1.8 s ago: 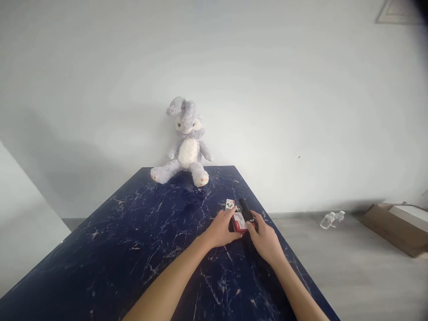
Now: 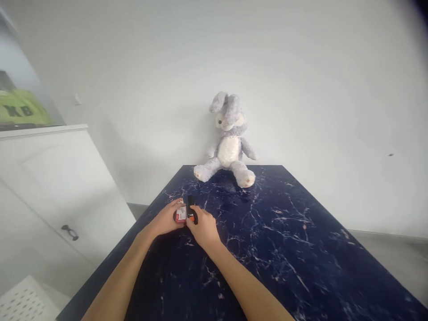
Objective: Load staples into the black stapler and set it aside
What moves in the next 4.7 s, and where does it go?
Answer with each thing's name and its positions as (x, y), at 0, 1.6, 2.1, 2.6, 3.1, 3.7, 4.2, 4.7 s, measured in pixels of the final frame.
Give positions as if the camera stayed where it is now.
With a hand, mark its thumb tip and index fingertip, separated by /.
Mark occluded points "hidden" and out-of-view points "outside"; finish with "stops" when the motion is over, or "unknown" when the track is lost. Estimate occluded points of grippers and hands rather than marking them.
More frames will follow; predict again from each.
black stapler with orange button: (191, 210) (183, 204) stops
red and white staple box: hidden (234, 223) (241, 228) (230, 230) (221, 229) (217, 230) (212, 229) (216, 234)
small white box with black picture: (180, 202) (170, 201) stops
long white box with red border: (181, 213) (173, 210) stops
right hand: (191, 220)/(190, 207) (240, 223)/(240, 217) (242, 226)/(243, 221) (235, 229)/(234, 223) (228, 225)/(228, 219) (232, 226)/(231, 219) (221, 239)/(220, 233) (226, 232)/(227, 241)

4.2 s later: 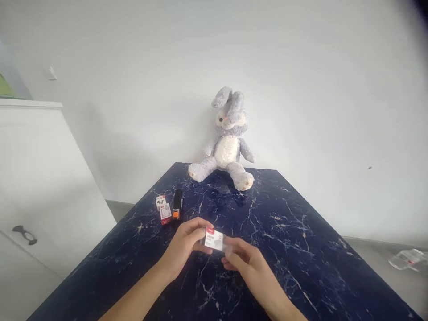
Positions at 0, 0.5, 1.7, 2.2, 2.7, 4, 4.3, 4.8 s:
black stapler with orange button: (177, 205) (177, 205) (177, 205) (177, 205) (177, 205) (182, 213) stops
red and white staple box: (214, 239) (219, 245) (225, 241) (227, 240) (165, 199) (135, 225) stops
left hand: (210, 230)/(216, 232) (213, 234)/(220, 234) (215, 236)/(221, 228) (222, 241)/(221, 233) (158, 201)/(159, 199) (175, 216)/(176, 206) (173, 217)/(175, 209) (170, 215)/(172, 210)
right hand: (225, 251)/(221, 243) (230, 242)/(230, 253) (240, 235)/(230, 238) (241, 239)/(240, 234) (240, 245)/(238, 237) (198, 216)/(197, 210) (196, 216)/(197, 217) (210, 211)/(207, 211)

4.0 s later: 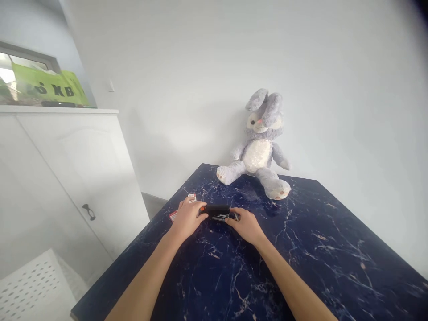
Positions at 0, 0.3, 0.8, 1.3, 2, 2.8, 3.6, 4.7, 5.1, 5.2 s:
red and white staple box: (173, 216) (173, 216) (173, 216) (183, 210) (223, 213) (253, 245) (251, 244) (258, 240) (250, 240) (251, 242)
silver strip of staples: hidden hidden hidden hidden (247, 206) (276, 239) (267, 238) (273, 239) (275, 240) (267, 246)
left hand: (207, 213)/(209, 204) (205, 214)/(207, 206) (203, 212)/(204, 207) (181, 210)/(181, 200) (217, 218)/(220, 207) (244, 239)/(250, 232) (247, 238)/(245, 238) (252, 241)/(252, 233) (246, 237)/(244, 232) (248, 239)/(247, 235)
right hand: (230, 217)/(228, 211) (229, 217)/(229, 218) (242, 214)/(238, 214) (242, 215)/(230, 212) (252, 205)/(249, 206) (280, 232)/(277, 240) (270, 239)/(271, 244) (277, 234)/(268, 239) (280, 240)/(276, 233) (274, 242)/(272, 238)

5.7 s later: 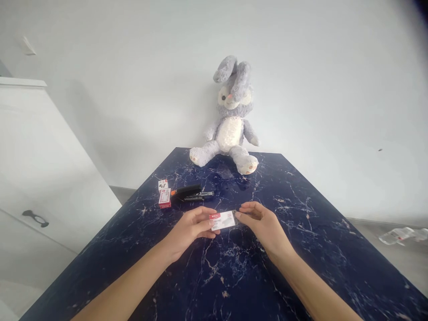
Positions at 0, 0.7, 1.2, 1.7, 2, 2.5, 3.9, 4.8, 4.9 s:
black stapler with orange button: (187, 193) (187, 193) (187, 193) (187, 193) (187, 193) (183, 194) (195, 199) (245, 224) (247, 224)
red and white staple box: (222, 220) (221, 217) (222, 216) (176, 182) (154, 194) (145, 201) (145, 205) (177, 266) (177, 266)
small white box with black picture: (163, 185) (163, 185) (163, 185) (163, 185) (163, 185) (163, 185) (175, 185) (214, 219) (216, 219)
left hand: (216, 221)/(219, 215) (216, 218)/(217, 212) (218, 220)/(220, 210) (168, 187)/(170, 183) (151, 190)/(149, 190) (179, 203)/(179, 186) (182, 205)/(186, 188) (212, 229)/(217, 207) (214, 232)/(221, 212)
right hand: (237, 213)/(240, 210) (237, 211)/(235, 211) (234, 214)/(229, 206) (222, 212)/(220, 201) (213, 199)/(216, 186) (201, 211)/(203, 185) (211, 204)/(208, 189) (260, 227)/(254, 208) (257, 225)/(251, 210)

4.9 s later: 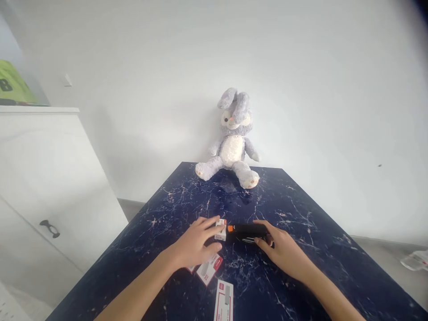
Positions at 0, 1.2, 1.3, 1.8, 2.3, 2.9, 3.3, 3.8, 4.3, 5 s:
red and white staple box: (192, 268) (192, 268) (192, 268) (192, 268) (193, 251) (255, 227) (242, 231) (241, 232) (236, 223) (248, 230)
small white box with black picture: (221, 229) (217, 233) (216, 233) (211, 237) (223, 231) stops
red and white staple box: (209, 268) (209, 268) (209, 268) (230, 255) (236, 251) (246, 251) stops
silver strip of staples: hidden hidden hidden hidden hidden hidden hidden hidden (281, 222) (272, 229)
left hand: (219, 241)/(225, 222) (223, 244)/(225, 220) (220, 240)/(223, 220) (215, 235)/(217, 224) (192, 259)/(194, 222) (242, 231)/(246, 217) (232, 228)/(232, 227) (232, 228)/(232, 229) (227, 221)/(227, 223) (238, 233)/(243, 229)
right hand: (259, 236)/(254, 222) (255, 237)/(249, 220) (255, 237)/(249, 217) (246, 271)/(222, 260) (242, 277)/(224, 270) (256, 229)/(252, 221) (259, 228)/(251, 222) (260, 237)/(250, 233) (278, 222)/(283, 227) (258, 227)/(245, 226)

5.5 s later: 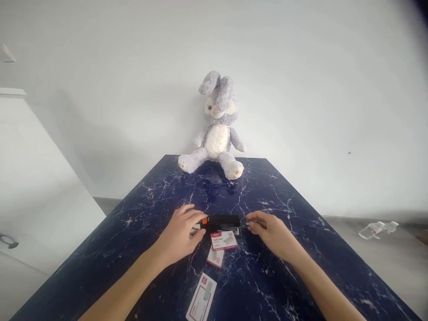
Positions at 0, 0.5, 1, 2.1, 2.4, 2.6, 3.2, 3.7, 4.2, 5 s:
red and white staple box: (224, 240) (222, 240) (235, 253) (253, 265) stops
silver strip of staples: (249, 224) hidden hidden hidden (257, 218) (254, 215) (253, 214) (244, 222) (242, 225) hidden
right hand: (252, 222)/(246, 220) (243, 251)/(225, 243) (247, 248)/(228, 241) (238, 230)/(237, 229) (259, 222)/(256, 218) (254, 217)/(251, 216) (256, 210)/(251, 210) (246, 221)/(242, 220) (243, 226)/(240, 224) (241, 224)/(239, 225)

